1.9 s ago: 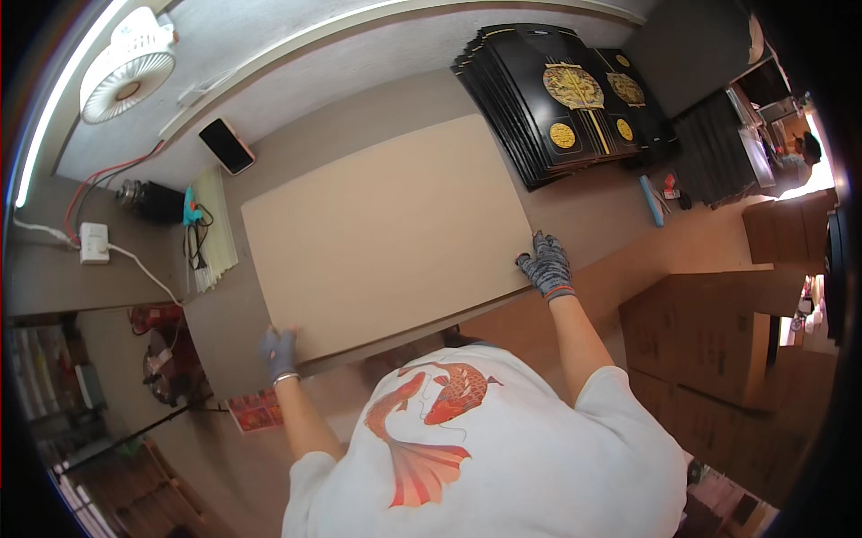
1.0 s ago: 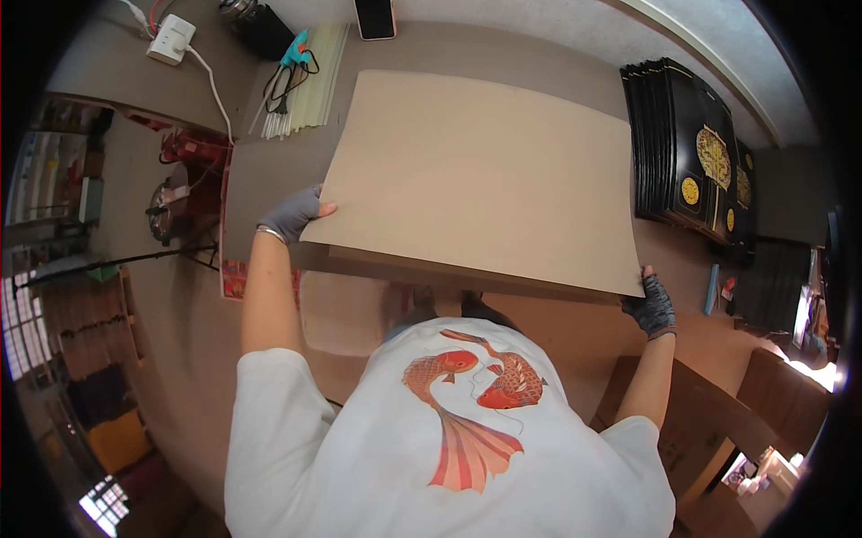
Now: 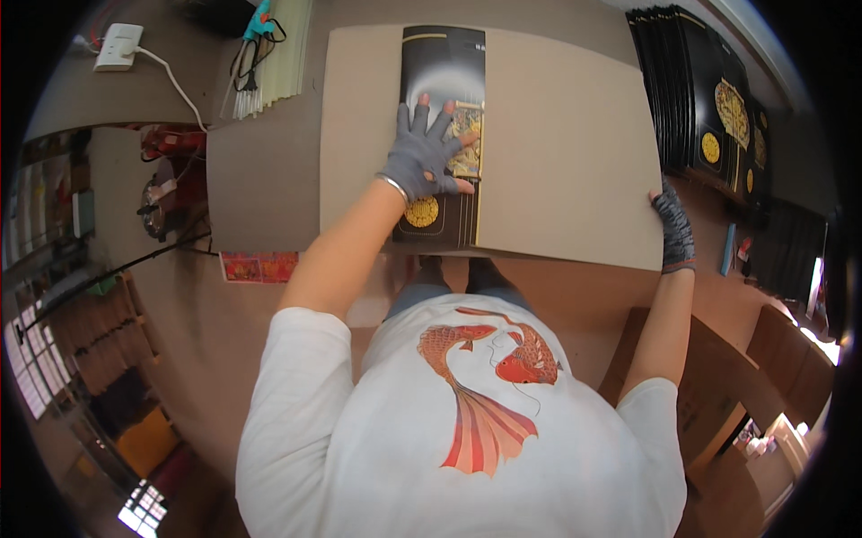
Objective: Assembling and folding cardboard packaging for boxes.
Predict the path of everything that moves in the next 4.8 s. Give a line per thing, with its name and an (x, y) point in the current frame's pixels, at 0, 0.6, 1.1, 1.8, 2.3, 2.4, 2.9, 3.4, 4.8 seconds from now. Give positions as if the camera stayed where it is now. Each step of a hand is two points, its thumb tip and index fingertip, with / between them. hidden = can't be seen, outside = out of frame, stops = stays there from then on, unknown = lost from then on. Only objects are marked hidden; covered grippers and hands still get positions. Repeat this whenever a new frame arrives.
black and gold printed cardboard sheet: (492, 141) (491, 142) (483, 138) (485, 140) (484, 139) (481, 143) (480, 147) (486, 140) (481, 118)
left hand: (467, 187)/(472, 131) (444, 211)/(473, 133) (458, 186)/(456, 121) (478, 145)/(478, 80) (478, 135)/(479, 82) (475, 137)/(474, 84) (474, 140)/(475, 84) (479, 138)/(480, 84) (486, 188)/(480, 123)
right hand: (652, 188)/(646, 171) (662, 162)/(631, 143) (482, 161)/(496, 113) (482, 164)/(493, 111) (490, 143)/(510, 89) (495, 117)/(516, 69) (520, 99)/(535, 55) (495, 138)/(495, 105) (529, 89)/(531, 60)

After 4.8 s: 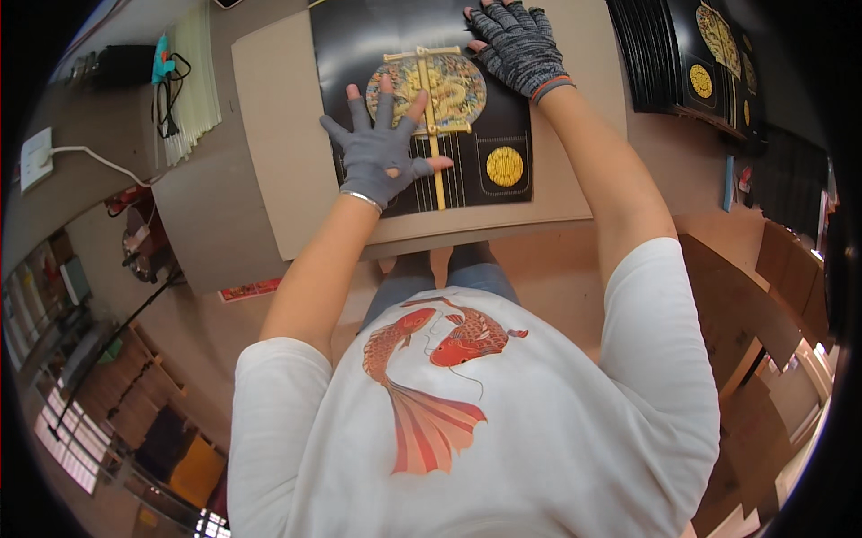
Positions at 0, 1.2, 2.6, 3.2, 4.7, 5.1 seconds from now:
black and gold printed cardboard sheet: (427, 89) (460, 70) (716, 37) stops
black and gold printed cardboard sheet: (287, 134) (287, 134) (434, 102) (429, 107) (439, 113) (448, 113)
left hand: (447, 167)/(425, 96) (414, 190)/(404, 174) (307, 192)/(273, 186) (272, 193)/(267, 192) (274, 207)/(247, 152) (425, 164)/(403, 100)
right hand: (475, 44)/(469, 10) (512, 153)/(511, 152) (613, 173)/(636, 153) (627, 164)/(628, 156) (635, 176)/(635, 129) (649, 175)/(647, 121)

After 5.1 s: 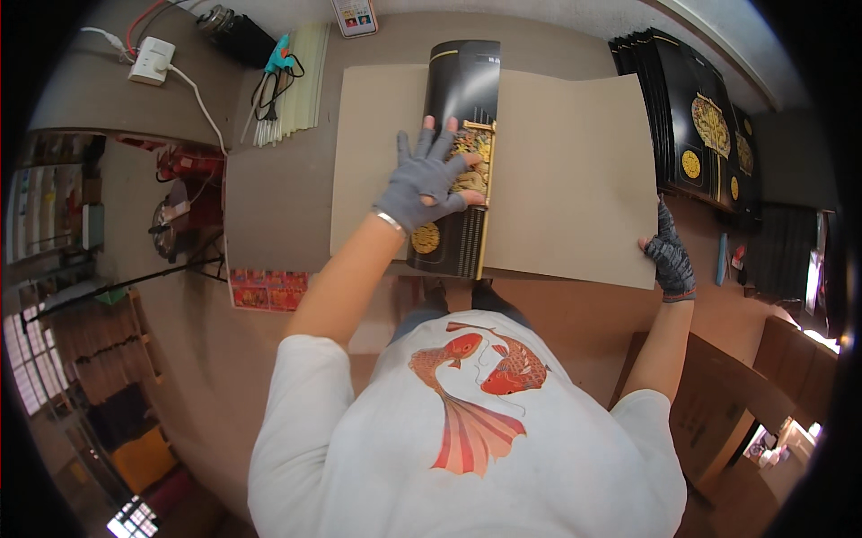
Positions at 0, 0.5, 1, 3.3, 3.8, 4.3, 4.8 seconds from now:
black and gold printed cardboard sheet: (501, 165) (497, 171) (492, 172) (489, 179) (490, 169) stops
left hand: (476, 201)/(470, 150) (465, 227)/(478, 156) (463, 234)/(478, 160) (491, 180)/(487, 121) unknown
right hand: (644, 234)/(647, 195) (650, 183)/(645, 164) (581, 180)/(582, 137) (541, 61)/(562, 39) (527, 271)/(537, 234) (488, 168)/(500, 137) (492, 162)/(502, 134)

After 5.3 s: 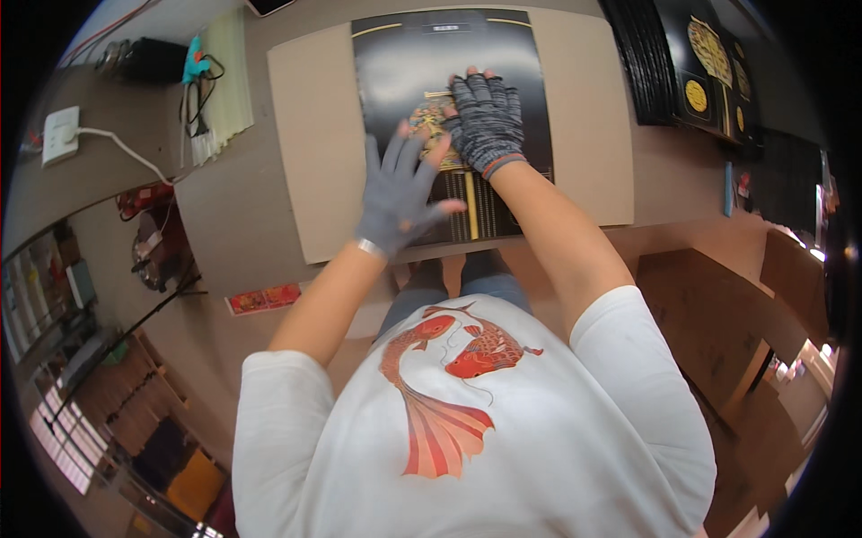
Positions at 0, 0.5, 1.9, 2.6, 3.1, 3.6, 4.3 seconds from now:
black and gold printed cardboard sheet: (458, 125) (463, 127) (480, 107) (486, 110) (462, 117) (452, 131) (473, 122)
left hand: (460, 199)/(446, 139) (478, 182)/(458, 103) (408, 208)/(397, 177) (444, 242)/(393, 180) (367, 222)/(362, 211) (322, 226)/(303, 212) (460, 235)/(449, 181)
right hand: (450, 109)/(458, 77) (504, 239)/(497, 201) (490, 194)/(491, 154) (567, 164)/(560, 122) (405, 234)/(372, 195) (412, 243)/(387, 205) (459, 144)/(463, 98)

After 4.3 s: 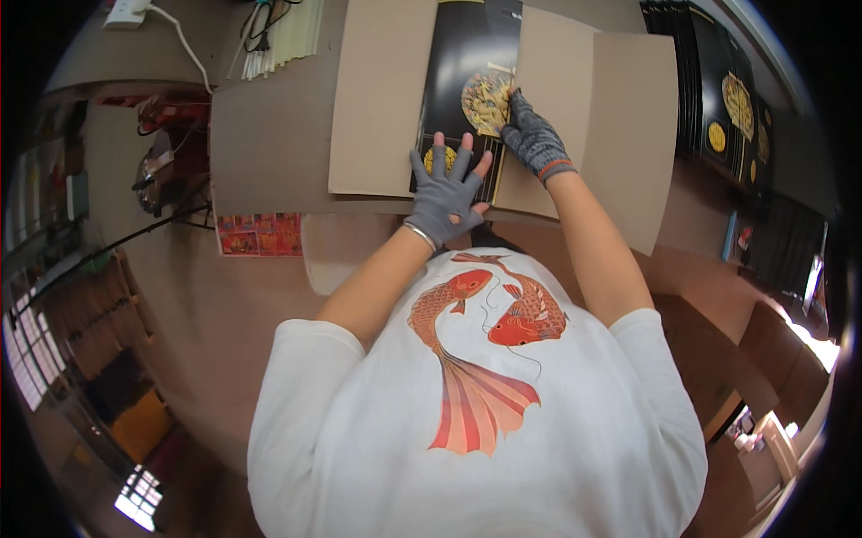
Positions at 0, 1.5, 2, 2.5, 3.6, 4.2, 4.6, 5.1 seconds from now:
black and gold printed cardboard sheet: (519, 110) (514, 95) (504, 94) (499, 90) (516, 109) stops
left hand: (483, 209)/(486, 156) (493, 218)/(493, 179) (496, 227)/(502, 181) (491, 231)/(491, 210) (482, 160)/(489, 96) (497, 164)/(501, 101) (496, 166)/(504, 102) (483, 150)/(487, 95)
right hand: (501, 127)/(514, 89) (428, 139)/(418, 100) outside (370, 190)/(351, 174) (504, 179)/(520, 120) (532, 102)/(557, 67) (564, 33)/(580, 11) (516, 263)/(529, 227)

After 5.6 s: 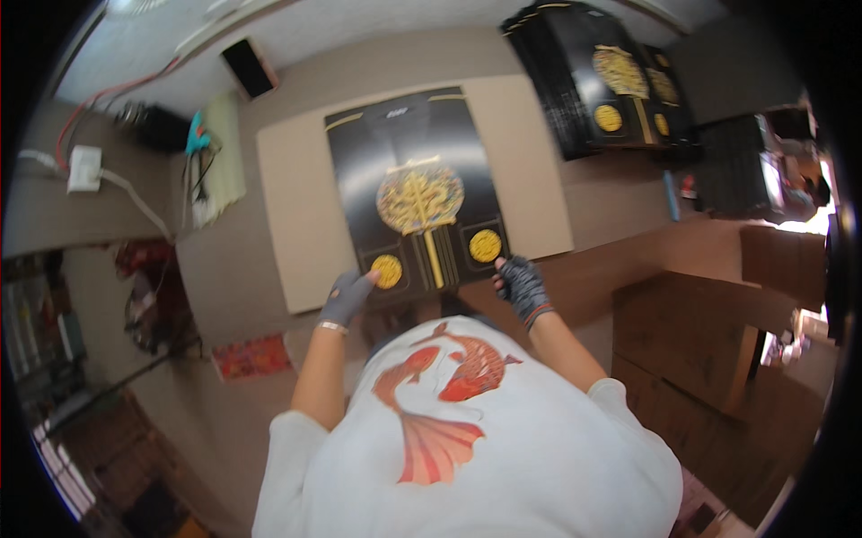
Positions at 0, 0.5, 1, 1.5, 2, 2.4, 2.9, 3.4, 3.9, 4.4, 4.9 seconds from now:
black and gold printed cardboard sheet: (419, 195) (525, 115) (612, 68) stops
black and gold printed cardboard sheet: (303, 208) (303, 208) (414, 183) (415, 191) (394, 194) stops
left hand: (374, 273)/(367, 280) (447, 240)/(448, 243) (309, 260)/(287, 252) (289, 273)/(264, 271) (274, 277)/(275, 272) (318, 259)/(294, 210) (403, 233)/(387, 189) (393, 263)/(387, 188) (399, 258)/(379, 184) (401, 242)/(379, 168) (408, 236)/(391, 171)
right hand: (498, 257)/(500, 259) (566, 192)/(561, 199) (631, 136)/(635, 140) (540, 241)/(561, 199) (615, 208)/(582, 178) (556, 192)/(549, 171) (567, 148)/(545, 137) (507, 159)/(491, 127) unknown

